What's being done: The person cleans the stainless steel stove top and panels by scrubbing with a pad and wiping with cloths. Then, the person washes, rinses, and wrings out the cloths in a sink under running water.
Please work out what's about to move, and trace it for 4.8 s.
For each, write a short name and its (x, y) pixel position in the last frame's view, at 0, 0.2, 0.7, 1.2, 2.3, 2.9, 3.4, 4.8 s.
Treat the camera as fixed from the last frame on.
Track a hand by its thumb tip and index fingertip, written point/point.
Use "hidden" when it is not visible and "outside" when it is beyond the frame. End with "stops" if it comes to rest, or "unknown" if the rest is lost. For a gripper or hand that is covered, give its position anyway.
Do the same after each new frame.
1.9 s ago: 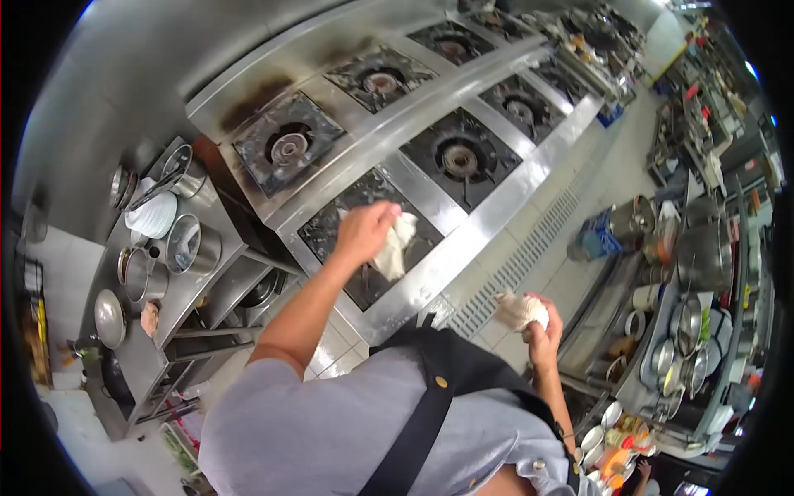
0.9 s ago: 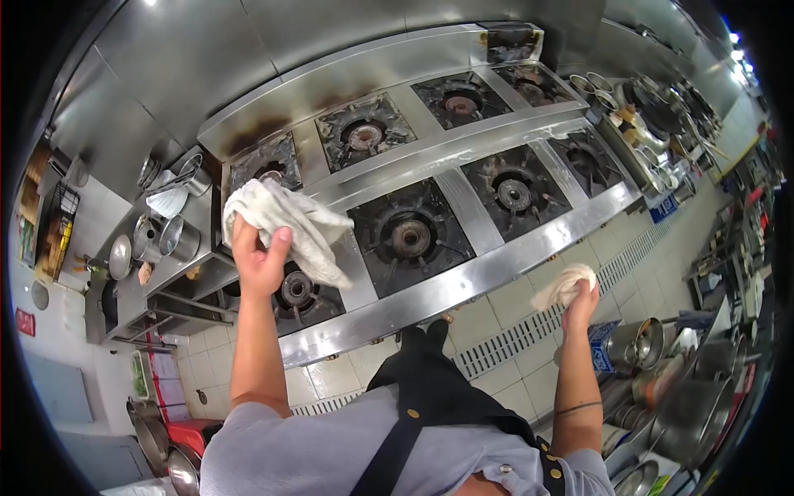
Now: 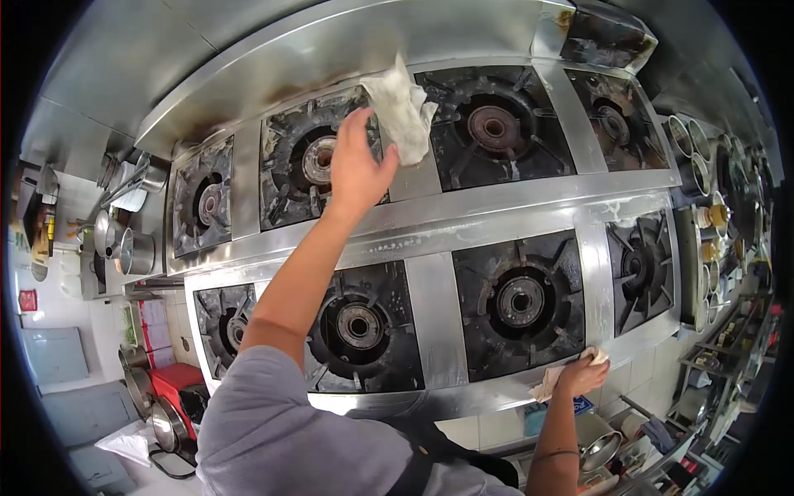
white cloth: (401, 112) (397, 101) (406, 156) (387, 115) (242, 240) (347, 238) (487, 193) (399, 219)
beige cloth: (564, 374) (565, 376) (564, 377) (565, 378) (567, 372) (569, 372) (563, 373) (641, 321)
left hand: (395, 139)/(378, 113) (422, 116)/(410, 94) (438, 183)/(416, 151) (422, 108)/(392, 91) (269, 246)/(264, 232) (337, 250)/(342, 220) (486, 219)/(512, 198) (407, 229)/(395, 199)
right hand: (592, 356)/(609, 360) (593, 356)/(610, 360) (592, 356)/(609, 360) (592, 356)/(610, 360) (591, 351)/(607, 354) (593, 353)/(605, 356) (591, 355)/(609, 356) (647, 322)/(658, 309)

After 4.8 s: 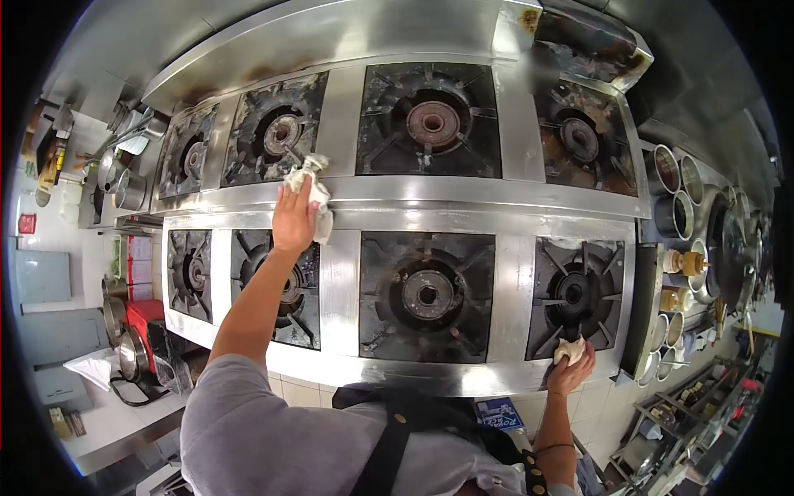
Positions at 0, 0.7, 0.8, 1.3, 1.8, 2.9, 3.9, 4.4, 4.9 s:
white cloth: (311, 193) (534, 230) (560, 187) (435, 28) (418, 35) (518, 112) (498, 73) (503, 74) (373, 63)
beige cloth: (568, 353) (501, 291) stops
left hand: (318, 203)/(310, 176) (391, 190)/(385, 175) (339, 173)/(334, 167) (335, 161)/(332, 157) (333, 162)/(333, 155) (326, 163)/(327, 160) stops
right hand: (570, 356)/(586, 346) (537, 240)/(545, 217) (569, 191)/(576, 173) (434, 40)/(427, 34) (418, 47)/(404, 47) (510, 132)/(500, 119) (507, 86)/(500, 76) (512, 78)/(505, 69) (381, 58)/(373, 57)

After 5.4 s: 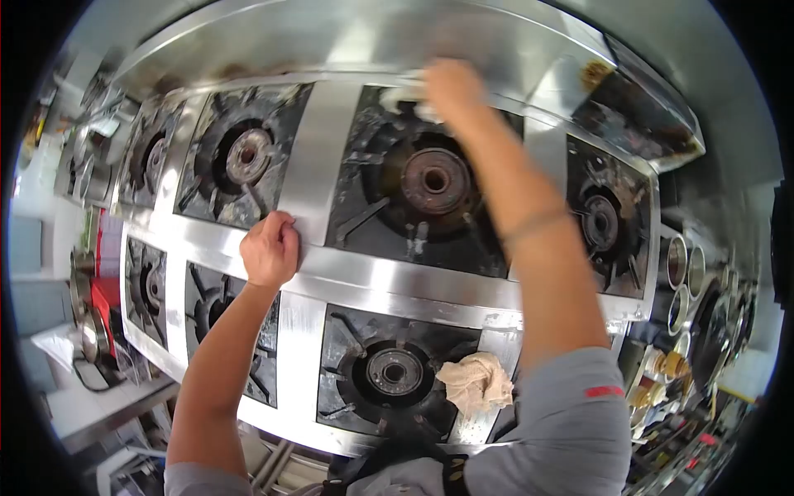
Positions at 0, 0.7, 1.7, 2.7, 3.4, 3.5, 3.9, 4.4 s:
white cloth: (409, 99) (313, 38) (301, 78) (544, 136) (618, 168) (615, 166) (602, 157) (537, 141)
left hand: (286, 225)/(289, 222) (281, 229)/(282, 225) (280, 233)/(274, 230) (275, 228)/(278, 226) stops
right hand: (430, 92)/(434, 88) (321, 67)/(310, 61) (316, 97)/(300, 85) (546, 124)/(540, 122) (623, 161)/(624, 160) (616, 154)/(615, 154) (574, 135)/(573, 135) (535, 121)/(530, 119)

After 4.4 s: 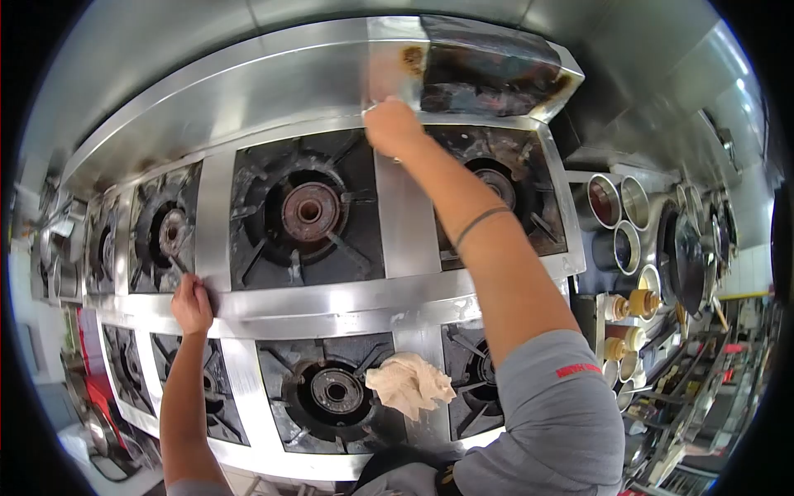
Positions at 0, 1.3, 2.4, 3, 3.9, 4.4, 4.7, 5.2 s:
white cloth: (387, 144) (380, 148) (277, 313) (597, 242) (557, 173) (493, 142) (495, 145) (454, 133)
left hand: (195, 286)/(198, 283) (194, 288)/(196, 290) (222, 291)/(222, 287) (272, 272)/(271, 265) stops
right hand: (377, 127)/(376, 126) (391, 176)/(379, 154) (265, 334)/(258, 323) (588, 260)/(588, 243) (561, 187)/(553, 172) (496, 124)/(497, 126) (450, 129)/(446, 128) (440, 128)/(439, 127)

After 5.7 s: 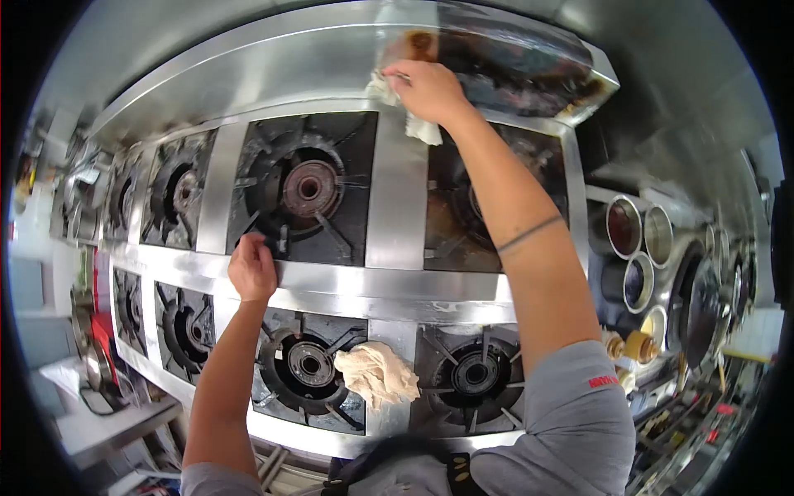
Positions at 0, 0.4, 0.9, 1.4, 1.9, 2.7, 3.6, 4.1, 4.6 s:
white cloth: (407, 109) (401, 122) (381, 122) (399, 208) (360, 289) (570, 313) (444, 394) (493, 440) (614, 467)
beige cloth: (376, 373) (376, 373) (376, 373) (376, 373) (376, 373) (376, 373) (334, 446) (295, 481) outside
left hand: (259, 245)/(259, 240) (258, 244)/(259, 240) (256, 245)/(256, 241) (255, 246)/(255, 242) (256, 245)/(256, 239) (252, 250)/(249, 244) (296, 462)/(299, 458) (270, 495)/(275, 494) outside
right hand: (393, 87)/(385, 83) (395, 104)/(378, 97) (378, 128)/(367, 117) (369, 229)/(359, 197) (370, 290)/(353, 258) (575, 319)/(586, 301) (530, 377)/(518, 349) (520, 430)/(520, 408) (620, 475)/(639, 457)

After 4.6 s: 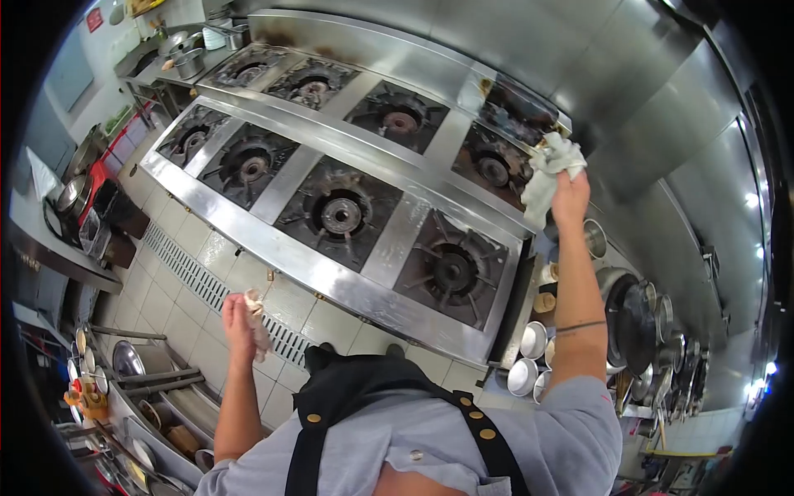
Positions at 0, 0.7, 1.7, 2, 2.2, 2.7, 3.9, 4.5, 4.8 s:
white cloth: (551, 171) (497, 218) (458, 173) (440, 189) (474, 210) (411, 166) (363, 155) (286, 113) (258, 106)
beige cloth: (256, 324) (308, 268) (311, 265) (310, 264) (310, 265) (311, 265) (232, 222) (222, 214) (217, 210)
left hand: (242, 299)/(247, 301) (290, 244)/(290, 245) (304, 239)/(301, 239) (305, 238)/(303, 238) (304, 240)/(301, 240) (304, 240)/(302, 240) (218, 204)/(217, 199) (212, 197)/(211, 192) (205, 192)/(204, 189)
right hand: (555, 171)/(556, 154) (505, 227)/(518, 206) (479, 190)/(463, 179) (462, 210)/(448, 197) (497, 226)/(483, 217) (430, 185)/(422, 167) (369, 155)/(359, 140) (288, 118)/(282, 106) (263, 107)/(260, 96)

